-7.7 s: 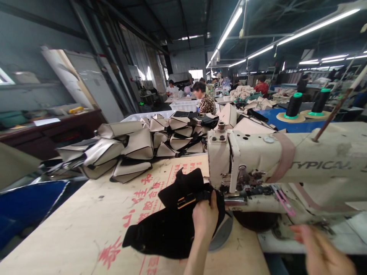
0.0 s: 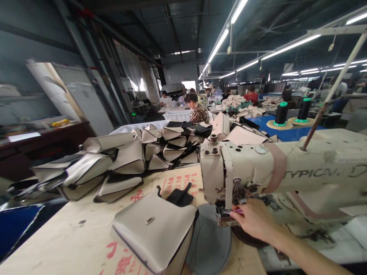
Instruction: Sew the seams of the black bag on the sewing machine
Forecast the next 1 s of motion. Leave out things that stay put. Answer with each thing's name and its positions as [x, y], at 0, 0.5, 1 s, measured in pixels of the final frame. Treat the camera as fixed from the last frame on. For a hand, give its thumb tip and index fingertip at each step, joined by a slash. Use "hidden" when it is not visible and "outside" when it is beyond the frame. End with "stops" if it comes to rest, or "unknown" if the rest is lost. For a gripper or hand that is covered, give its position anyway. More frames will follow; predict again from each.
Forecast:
right hand: [234, 211]/[234, 213] [239, 206]/[239, 208] [238, 217]/[238, 219]

